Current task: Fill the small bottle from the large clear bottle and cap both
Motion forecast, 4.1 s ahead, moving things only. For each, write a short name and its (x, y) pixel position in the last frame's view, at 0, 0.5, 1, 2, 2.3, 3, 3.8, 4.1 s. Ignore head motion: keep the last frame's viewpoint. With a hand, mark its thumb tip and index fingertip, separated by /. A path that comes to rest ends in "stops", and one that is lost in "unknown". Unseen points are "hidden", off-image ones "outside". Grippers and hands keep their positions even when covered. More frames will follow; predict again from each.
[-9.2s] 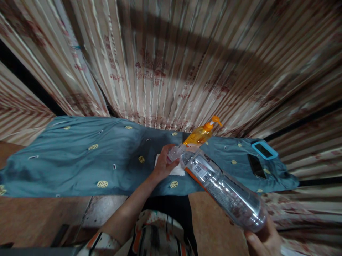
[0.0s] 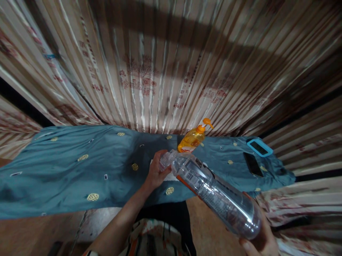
right hand: (233, 231)/(242, 200) (240, 229)/(246, 198) (240, 232)/(244, 198) (241, 227)/(247, 199) stops

